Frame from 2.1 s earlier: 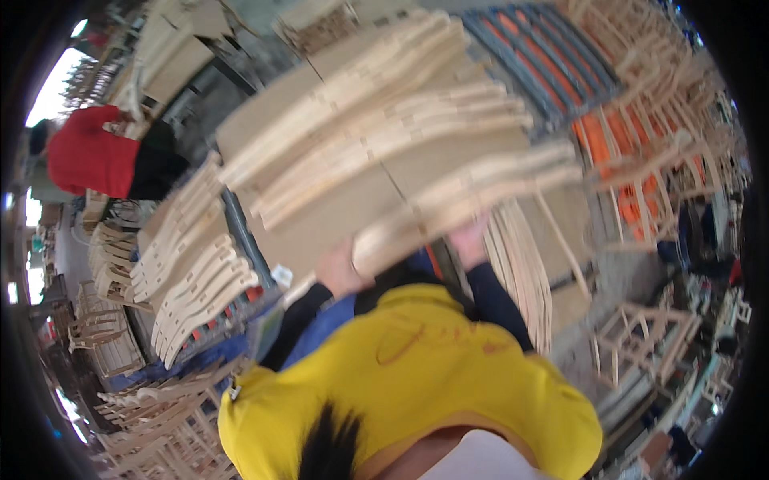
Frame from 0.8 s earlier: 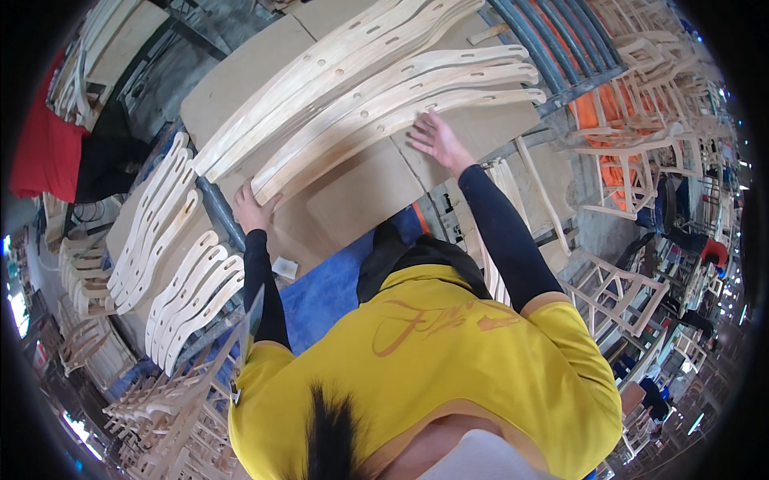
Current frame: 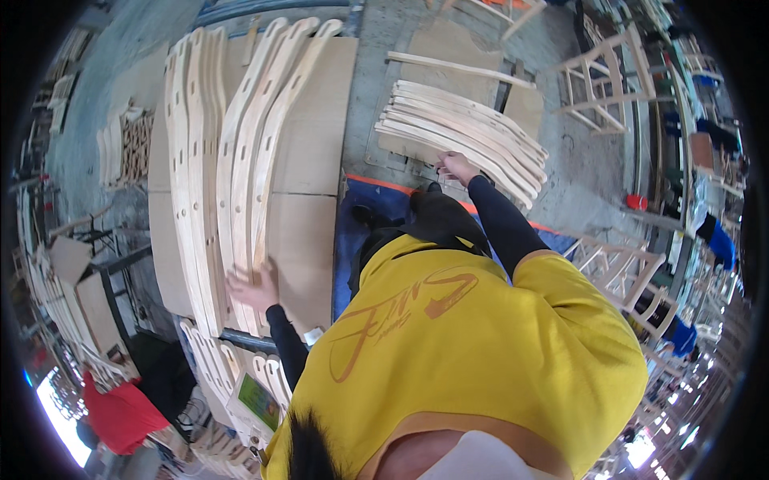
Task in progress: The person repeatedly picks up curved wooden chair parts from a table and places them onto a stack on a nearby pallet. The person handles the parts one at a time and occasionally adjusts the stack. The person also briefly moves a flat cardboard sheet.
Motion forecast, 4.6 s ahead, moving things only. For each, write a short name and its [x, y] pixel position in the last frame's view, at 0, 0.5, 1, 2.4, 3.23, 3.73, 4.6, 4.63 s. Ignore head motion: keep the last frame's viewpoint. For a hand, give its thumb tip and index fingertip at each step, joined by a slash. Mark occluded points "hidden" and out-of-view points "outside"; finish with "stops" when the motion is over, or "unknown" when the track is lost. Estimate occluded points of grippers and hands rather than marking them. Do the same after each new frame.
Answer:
pair of curved slotted wooden chair legs: [451, 143] [451, 143] [458, 149] [437, 210] [262, 253] [192, 234] [184, 186] [186, 187]
left hand: [263, 264]/[229, 270] [407, 188]/[402, 155] [416, 137]/[425, 122] [443, 294]/[411, 276] [281, 278]/[230, 262] [211, 233]/[173, 226] [212, 218]/[179, 209] [214, 216]/[177, 207]
right hand: [437, 154]/[436, 159] [467, 204]/[466, 205] [454, 236]/[456, 226] [471, 126]/[441, 123] [236, 190]/[236, 188] [208, 173]/[209, 175] [406, 155]/[396, 158] [414, 158]/[404, 161]

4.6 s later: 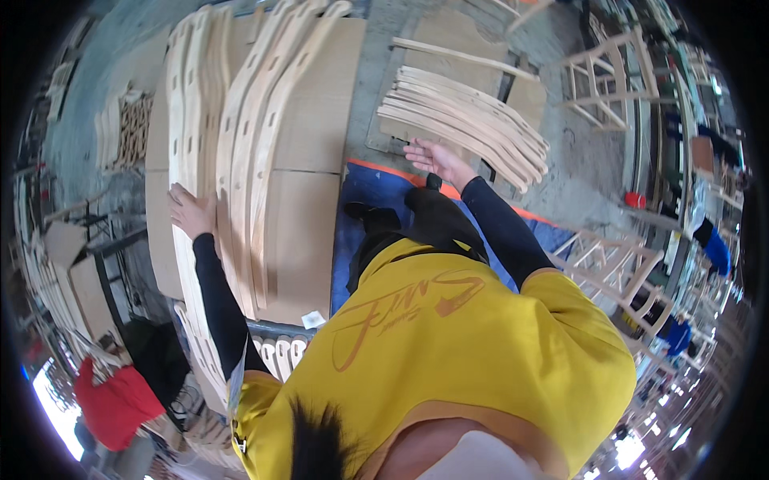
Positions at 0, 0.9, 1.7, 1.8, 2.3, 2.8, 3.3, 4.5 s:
pair of curved slotted wooden chair legs: [185, 162] hidden hidden hidden [185, 211] [185, 211] [185, 211] hidden
pair of curved slotted wooden chair legs: [454, 131] [463, 122] [456, 140] [462, 145] [472, 169] [390, 235] [251, 238] [169, 205]
left hand: [213, 194]/[175, 184] [419, 136]/[423, 117] [423, 155]/[425, 140] [431, 166]/[430, 150] [455, 211]/[426, 187] [384, 297]/[402, 282] [241, 250]/[242, 248] [180, 205]/[156, 193]
right hand: [421, 139]/[410, 142] [459, 222]/[462, 208] [461, 212]/[463, 204] [461, 212]/[463, 204] [468, 178]/[457, 180] [434, 106]/[392, 100] [264, 155]/[252, 159] [183, 147]/[182, 153]

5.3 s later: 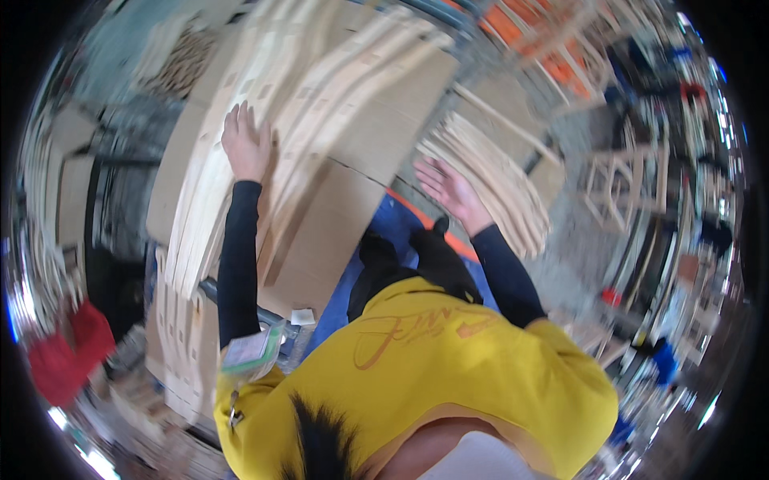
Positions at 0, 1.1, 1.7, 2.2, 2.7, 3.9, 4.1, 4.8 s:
pair of curved slotted wooden chair legs: [234, 134] hidden hidden [368, 53] [368, 53] hidden hidden hidden
pair of curved slotted wooden chair legs: hidden [487, 194] [479, 196] [503, 228] [489, 245] [214, 162] [217, 151] [203, 165]
left hand: [267, 122]/[247, 103] [453, 187]/[459, 172] [451, 178]/[459, 170] [489, 247]/[480, 223] [492, 278]/[466, 258] [250, 169]/[212, 139] [243, 155]/[210, 133] [189, 265]/[164, 277]
right hand: [442, 161]/[425, 160] [458, 269]/[464, 257] [466, 259]/[470, 252] [469, 266]/[470, 260] [475, 208]/[482, 194] [280, 106]/[274, 104] [304, 113]/[299, 107] [437, 176]/[428, 175]

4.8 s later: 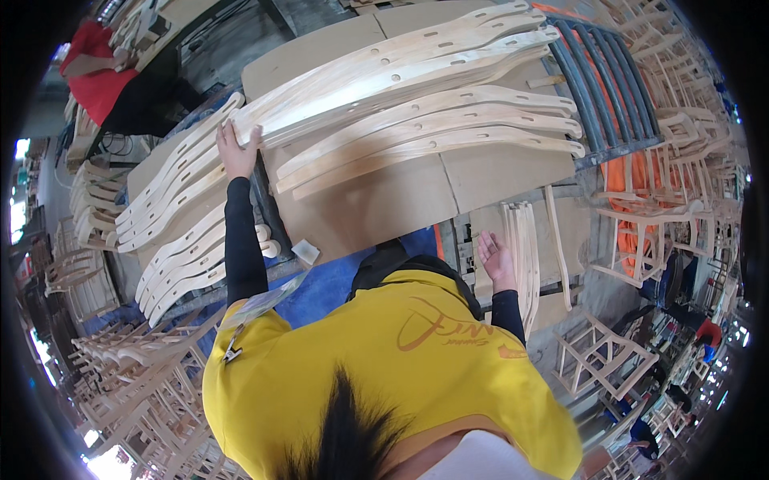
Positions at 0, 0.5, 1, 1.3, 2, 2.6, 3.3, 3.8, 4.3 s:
pair of curved slotted wooden chair legs: [388, 72] [416, 75] stops
curved slotted wooden chair leg: hidden hidden hidden hidden [535, 296] [511, 280] [517, 279] [481, 154] [398, 34]
left hand: [259, 130]/[228, 120] [268, 114]/[253, 109] [369, 108]/[356, 82] [500, 205]/[521, 186] [516, 256]/[535, 252] [497, 251]/[503, 250] [488, 299]/[479, 293] [463, 177]/[462, 143] [382, 46]/[373, 27]
right hand: [496, 237]/[489, 231] [497, 252]/[492, 247] [492, 263]/[485, 260] [485, 307]/[480, 303] [475, 318]/[470, 312] [467, 293]/[461, 284] [567, 270]/[562, 261] [541, 164]/[527, 147] [525, 173]/[510, 169]

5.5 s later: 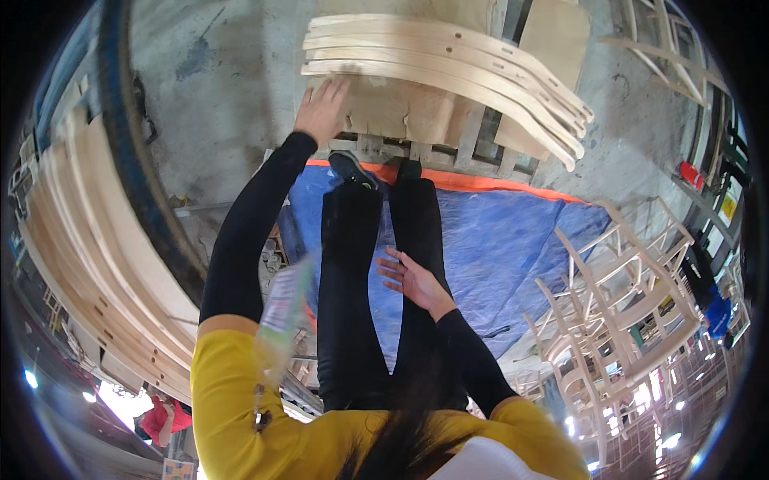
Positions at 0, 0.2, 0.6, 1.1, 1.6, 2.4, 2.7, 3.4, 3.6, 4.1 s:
pair of curved slotted wooden chair legs: [442, 74] [442, 74] [446, 76] [442, 80] [432, 213] outside [196, 461] [183, 429] [167, 446] [135, 403]
left hand: [339, 120]/[346, 82] [363, 79]/[371, 48] [368, 72]/[376, 43] [365, 71]/[374, 56] [385, 258]/[370, 212] outside/[284, 454] [257, 467]/[276, 445] [231, 424]/[200, 397] [196, 415]/[159, 418] [148, 365]/[129, 365]
right hand: [405, 254]/[387, 251] [412, 251]/[388, 245] [411, 248]/[385, 242] [403, 252]/[380, 247] [439, 248]/[403, 240] [243, 403]/[190, 400] [152, 376]/[152, 350] [156, 378]/[158, 357] [138, 388]/[140, 372] [125, 388]/[125, 369]

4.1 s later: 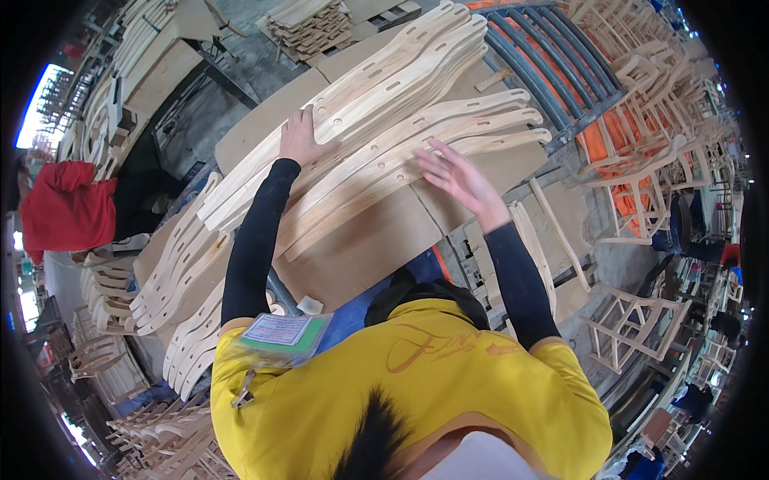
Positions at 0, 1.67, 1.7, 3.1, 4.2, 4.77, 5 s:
pair of curved slotted wooden chair legs: [511, 276] [511, 276] [511, 276] [458, 261] [406, 226] [403, 204] [384, 190]
left hand: [334, 143]/[310, 105] [522, 243]/[537, 234] [523, 243]/[538, 233] [470, 334]/[460, 300] [371, 259]/[358, 218] [376, 230]/[368, 202] [355, 210]/[345, 186]
right hand: [448, 149]/[430, 143] [469, 328]/[477, 323] [470, 328]/[477, 323] [523, 250]/[507, 243] [426, 199]/[421, 201] [423, 176]/[417, 187] [403, 153]/[400, 162]

